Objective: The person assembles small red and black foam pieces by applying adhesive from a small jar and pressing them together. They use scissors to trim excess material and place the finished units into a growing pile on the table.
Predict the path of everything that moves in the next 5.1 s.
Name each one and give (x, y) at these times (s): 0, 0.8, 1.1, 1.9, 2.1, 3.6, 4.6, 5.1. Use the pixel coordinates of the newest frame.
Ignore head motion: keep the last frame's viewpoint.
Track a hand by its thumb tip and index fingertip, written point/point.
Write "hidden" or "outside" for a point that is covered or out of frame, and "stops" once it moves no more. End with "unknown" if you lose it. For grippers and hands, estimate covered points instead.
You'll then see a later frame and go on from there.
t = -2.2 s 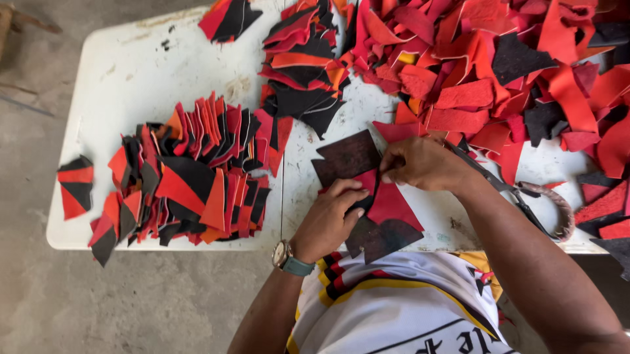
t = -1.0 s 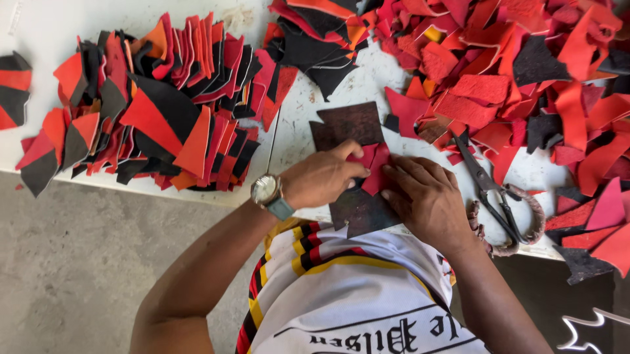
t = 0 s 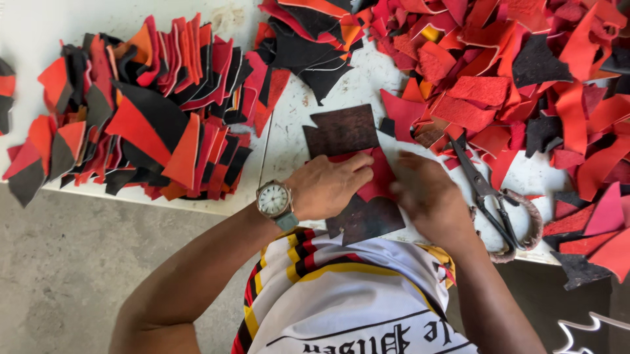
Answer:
scissors with wrapped handles: (486, 194) (486, 194) (486, 194) (486, 194) (486, 194) (533, 202) (463, 172) (456, 169)
red foam piece: (381, 177) (376, 170) (375, 170) (377, 166) (377, 163) (432, 107) (515, 64) (513, 68)
red and black wedge-patterned foam panel: (349, 169) (350, 156) (349, 152) (356, 157) (352, 161) (386, 214) stops
left hand: (346, 190)/(360, 179) (348, 188)/(365, 163) (350, 186)/(368, 160) (348, 188)/(369, 166) (346, 189)/(367, 167) (434, 125)/(439, 37) (502, 107)/(533, 44) (497, 110)/(529, 51)
right hand: (391, 193)/(394, 166) (369, 192)/(378, 157) (375, 194)/(382, 158) (371, 194)/(376, 175) (380, 180)/(383, 171) (497, 211)/(503, 205) (442, 183)/(438, 184) (433, 175)/(433, 183)

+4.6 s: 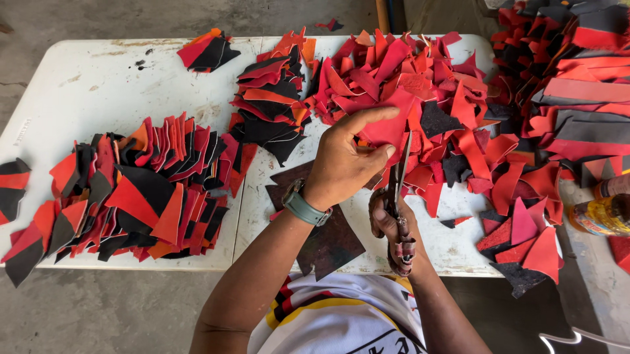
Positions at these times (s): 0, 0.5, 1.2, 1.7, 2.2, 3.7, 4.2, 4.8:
scissors with wrapped handles: (396, 202) (394, 202) (394, 201) (401, 202) (433, 209) (401, 210) stops
red foam piece: (387, 121) (388, 123) (386, 129) (386, 155) (375, 158) (386, 146) stops
left hand: (389, 148)/(393, 109) (388, 150)/(392, 113) (390, 156)/(394, 120) (394, 179)/(399, 145) (382, 177)/(383, 146) (391, 168)/(393, 139) stops
right hand: (375, 210)/(378, 214) (374, 207)/(376, 215) (373, 205)/(375, 213) (379, 203)/(380, 218) (424, 219)/(442, 215) (378, 214)/(382, 224) (377, 217)/(383, 226) (376, 215)/(380, 230)

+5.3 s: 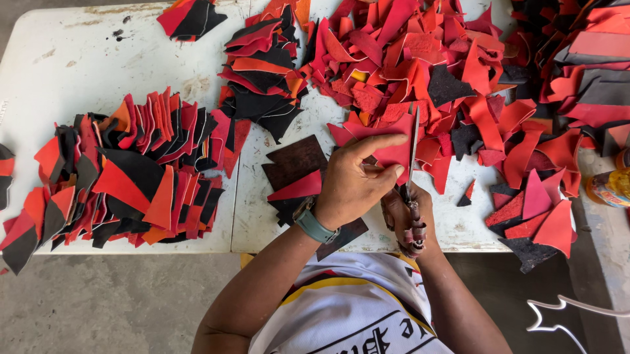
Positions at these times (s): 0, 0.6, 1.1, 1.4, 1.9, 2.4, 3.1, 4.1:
scissors with wrapped handles: (408, 187) (428, 189) (414, 210) (443, 180) (435, 170) stops
red foam piece: (389, 142) (387, 159) (396, 186) (348, 162) (354, 190) (329, 188) (330, 189) (335, 189)
red and black wedge-patterned foam panel: (296, 195) (296, 195) (296, 195) (296, 195) (296, 195) (295, 186) (297, 184) (292, 180)
left hand: (399, 168)/(401, 135) (381, 173)/(394, 165) (373, 197)/(392, 196) (341, 172)/(353, 125) (335, 181)/(342, 156) (310, 210)/(315, 192) (316, 202)/(315, 192) (321, 206)/(319, 189)
right hand: (384, 187)/(388, 206) (404, 196)/(412, 212) (390, 212)/(394, 227) (440, 199)/(453, 188) (370, 190)/(375, 171) (338, 191)/(342, 181) (337, 196)/(329, 172) (328, 172)/(335, 163)

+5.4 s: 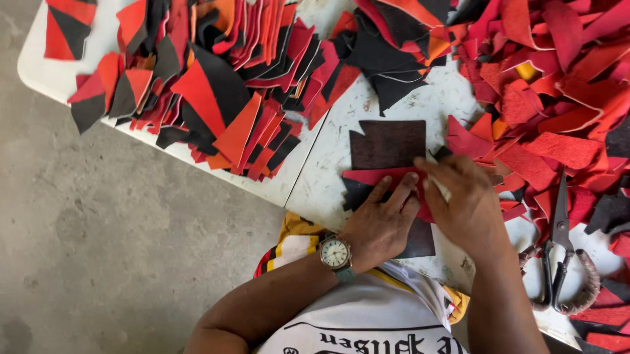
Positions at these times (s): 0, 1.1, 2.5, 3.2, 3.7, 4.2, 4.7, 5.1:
red and black wedge-patterned foam panel: (379, 189) (385, 187) (392, 193) (382, 189) (390, 193) (391, 190) stops
left hand: (409, 219)/(413, 199) (413, 223)/(417, 198) (365, 212)/(390, 192) (407, 235)/(402, 193) (369, 198)/(383, 196) (375, 198)/(394, 197) (371, 209)/(400, 205) (376, 207)/(398, 205)
right hand: (425, 182)/(416, 158) (429, 219)/(437, 194) (416, 223)/(426, 199) (414, 221)/(425, 198) (414, 221)/(424, 200) (407, 223)/(418, 200) (407, 219)/(417, 199) (419, 221)/(423, 191)

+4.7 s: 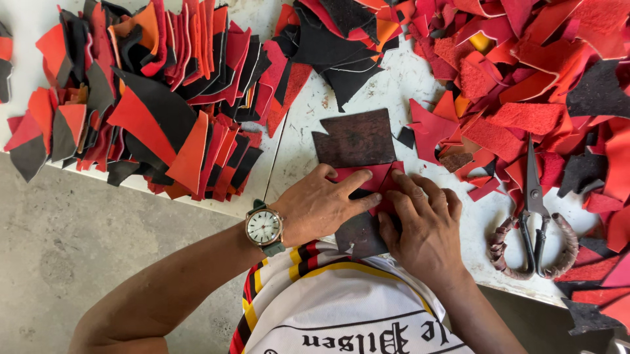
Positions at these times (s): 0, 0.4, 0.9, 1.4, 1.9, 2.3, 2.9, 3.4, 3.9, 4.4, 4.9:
red foam piece: (393, 188) (395, 191) (397, 200) (400, 193) (397, 192) (399, 193) (408, 185) (414, 188) (372, 186) (198, 154) (196, 157)
red and black wedge-patterned foam panel: (358, 184) (359, 184) (357, 196) (356, 186) (355, 185) (357, 184) (365, 183) (384, 207) (355, 210) (165, 159) (159, 161)
left hand: (346, 210)/(375, 200) (351, 206)/(374, 200) (354, 197)/(379, 198) (381, 219)/(383, 205) (369, 219)/(375, 209) (362, 210)/(369, 203) (372, 178)/(369, 163) (384, 177)/(378, 169) (358, 192)/(352, 175) (183, 144)/(181, 125) (172, 137)/(150, 99)
right hand: (383, 214)/(390, 193) (396, 214)/(395, 183) (423, 195)/(408, 166) (407, 203)/(404, 169) (440, 177)/(437, 153) (429, 208)/(433, 186) (417, 192)/(423, 173) (418, 200)/(427, 188) (385, 199)/(392, 189) (376, 218)/(384, 200) (372, 225)/(374, 218)

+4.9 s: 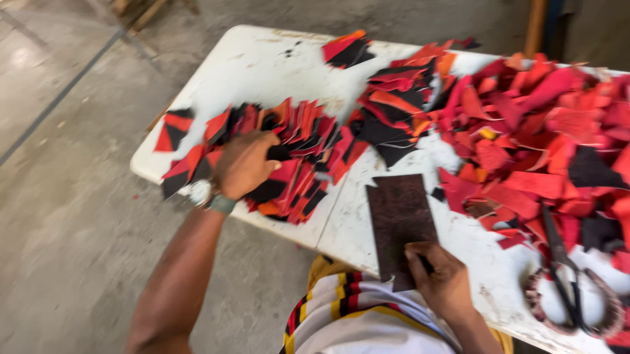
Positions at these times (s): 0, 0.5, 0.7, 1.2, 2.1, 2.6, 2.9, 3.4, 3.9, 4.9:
black foam piece with red strip: hidden hidden hidden (379, 78) (462, 207) (455, 218) (455, 229) (432, 223) (405, 226) (404, 234)
left hand: (281, 164)/(277, 141) (391, 122)/(398, 116) (397, 123)/(396, 121) (369, 54)/(372, 50) (439, 182)/(438, 182) (438, 203)/(436, 163) (429, 225)/(437, 198) (412, 236)/(422, 223) (388, 238)/(396, 221) (382, 252)/(382, 216)
right hand: (410, 253)/(412, 248) (418, 275)/(422, 257) (416, 275)/(418, 260) (415, 271)/(418, 255) (467, 208)/(473, 196) (477, 219)/(475, 202) (470, 224)/(476, 201) (462, 220)/(466, 203) (424, 290)/(423, 275) (419, 294)/(419, 276)

